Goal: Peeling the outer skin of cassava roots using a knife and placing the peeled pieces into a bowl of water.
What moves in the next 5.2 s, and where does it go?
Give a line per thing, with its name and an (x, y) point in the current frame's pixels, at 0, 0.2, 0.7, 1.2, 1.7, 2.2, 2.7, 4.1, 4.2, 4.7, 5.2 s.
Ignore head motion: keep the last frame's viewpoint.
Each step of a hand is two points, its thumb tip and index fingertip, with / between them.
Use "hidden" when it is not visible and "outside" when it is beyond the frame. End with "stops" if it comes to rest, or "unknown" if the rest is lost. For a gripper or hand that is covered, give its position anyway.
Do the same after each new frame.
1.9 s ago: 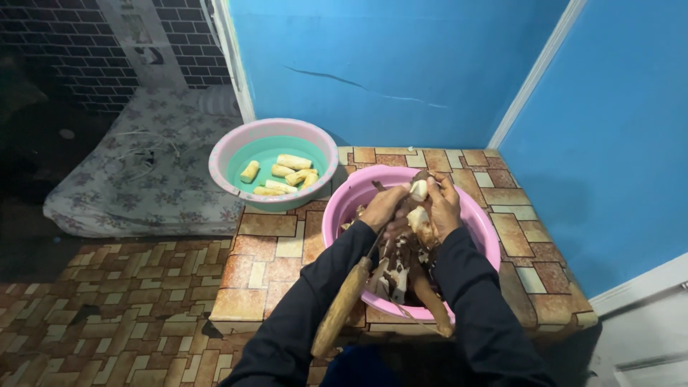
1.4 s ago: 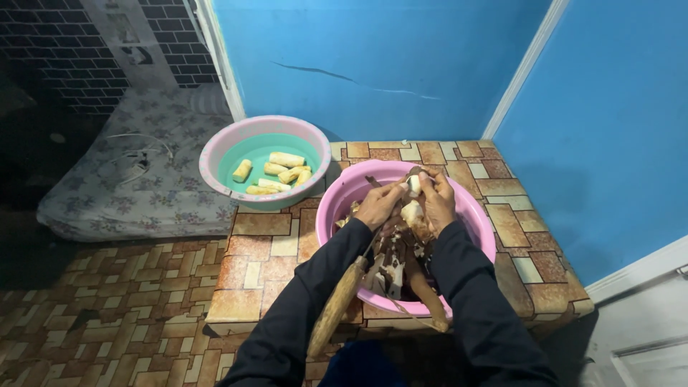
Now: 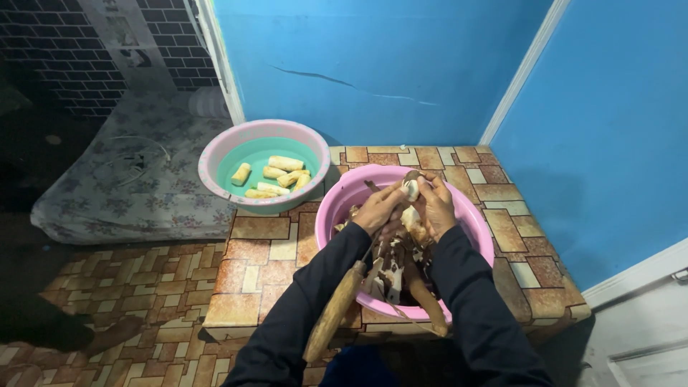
left hand: (409, 190)/(410, 186) (408, 192)/(410, 186) (402, 192)/(409, 194) (400, 188)/(404, 181) (400, 183)/(402, 195) (399, 184)/(397, 199) (399, 186)/(398, 201) (409, 192)/(410, 184) stops

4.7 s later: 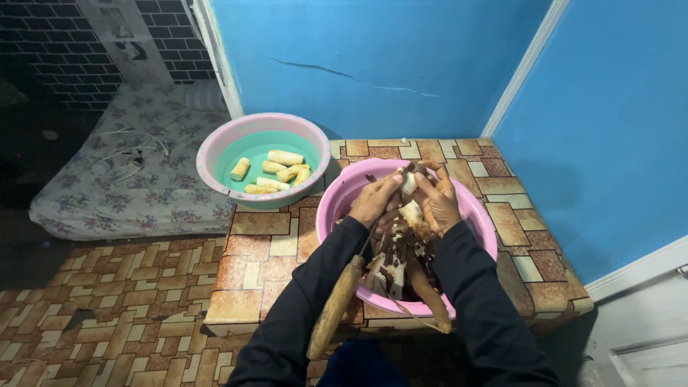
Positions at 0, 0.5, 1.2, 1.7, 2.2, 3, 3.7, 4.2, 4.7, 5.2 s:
left hand: (400, 181)/(407, 180) (408, 184)/(408, 175) (395, 179)/(397, 195) (403, 181)/(407, 174) (406, 186)/(409, 173) (404, 185)/(407, 173) (404, 179)/(413, 171) (399, 185)/(408, 179) (403, 184)/(409, 173) (398, 183)/(405, 182)

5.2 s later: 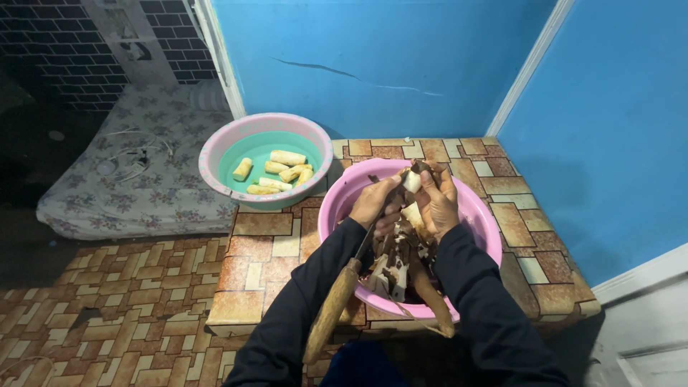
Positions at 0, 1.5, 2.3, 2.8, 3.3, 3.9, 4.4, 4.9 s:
wooden-handled knife: (353, 264) (357, 266) (351, 264) (361, 279) (360, 272) stops
short cassava piece: (414, 178) (409, 182) (416, 179) (428, 175) (429, 177) (425, 177) (421, 179) (418, 181)
left hand: (399, 184)/(407, 183) (401, 181)/(405, 175) (395, 179)/(399, 200) (415, 199)/(413, 206) (413, 187)/(413, 202) (407, 182)/(414, 188) (405, 183)/(408, 175) (408, 188)/(412, 177)
right hand: (424, 172)/(427, 165) (409, 177)/(422, 165) (427, 170)/(423, 161) (438, 164)/(439, 164) (440, 163)/(443, 159) (436, 164)/(438, 161) (431, 164)/(429, 161) (427, 168)/(424, 164)

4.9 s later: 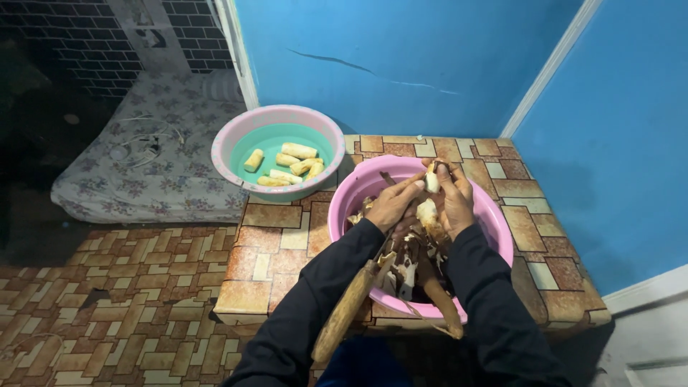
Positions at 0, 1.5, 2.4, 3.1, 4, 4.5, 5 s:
short cassava piece: (432, 178) (429, 182) (420, 185) stops
left hand: (423, 185)/(426, 174) (421, 182)/(427, 171) (413, 177)/(417, 179) (409, 181)/(415, 190) (411, 181)/(412, 200) (413, 176)/(417, 174) (410, 179)/(416, 186)
right hand: (442, 166)/(439, 162) (440, 169)/(435, 163) (419, 179)/(430, 164) (420, 181)/(430, 163) (416, 182)/(428, 165) (424, 177)/(431, 161) (425, 178)/(431, 163)

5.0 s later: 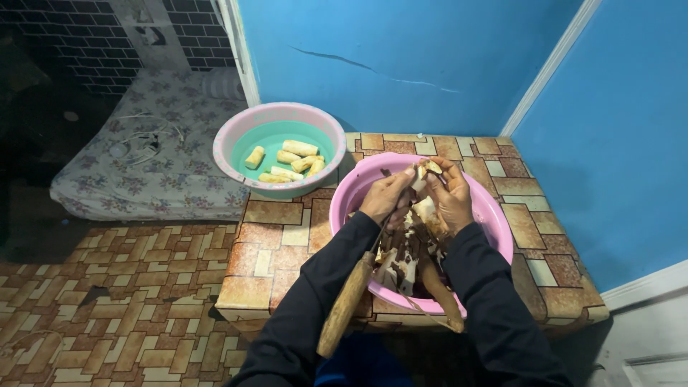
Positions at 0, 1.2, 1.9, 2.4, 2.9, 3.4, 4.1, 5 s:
left hand: (412, 174)/(418, 181) (418, 174)/(423, 173) (414, 178)/(415, 192) (408, 175)/(411, 190) (421, 177)/(423, 169) (420, 178)/(425, 166) (416, 180)/(423, 187) (416, 175)/(420, 172)
right hand: (427, 174)/(433, 158) (430, 169)/(431, 160) (424, 175)/(434, 159) (441, 168)/(438, 155) (438, 169)/(433, 160) (440, 166)/(434, 160) (437, 168)/(431, 161) (433, 169)/(426, 165)

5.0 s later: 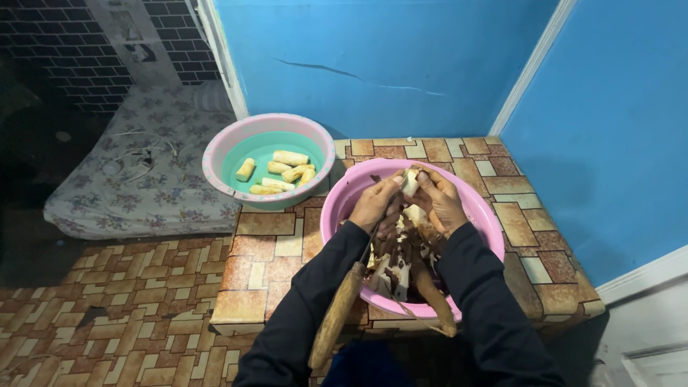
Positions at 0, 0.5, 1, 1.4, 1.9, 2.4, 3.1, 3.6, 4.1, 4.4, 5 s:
short cassava piece: (411, 183) (405, 179) (407, 178) (408, 178) (411, 174) (415, 180) (414, 189) (419, 180) (423, 175) (424, 179) (431, 174)
left hand: (402, 180)/(407, 176) (403, 181)/(399, 180) (397, 175)/(400, 190) (399, 178)/(401, 187) (393, 178)/(398, 185) (393, 175)/(399, 169) (412, 184)/(405, 172) (407, 189)/(397, 174) (412, 194)/(405, 170) (408, 186)/(408, 164) (407, 187)/(406, 165)
right hand: (420, 172)/(414, 169) (406, 183)/(410, 166) (407, 183)/(415, 163) (404, 185)/(411, 164) (423, 174)/(424, 160) (428, 170)/(422, 165) (415, 171)/(403, 171) (414, 188)/(413, 172) (418, 169)/(418, 166) (433, 165)/(421, 176) (434, 162)/(428, 169)

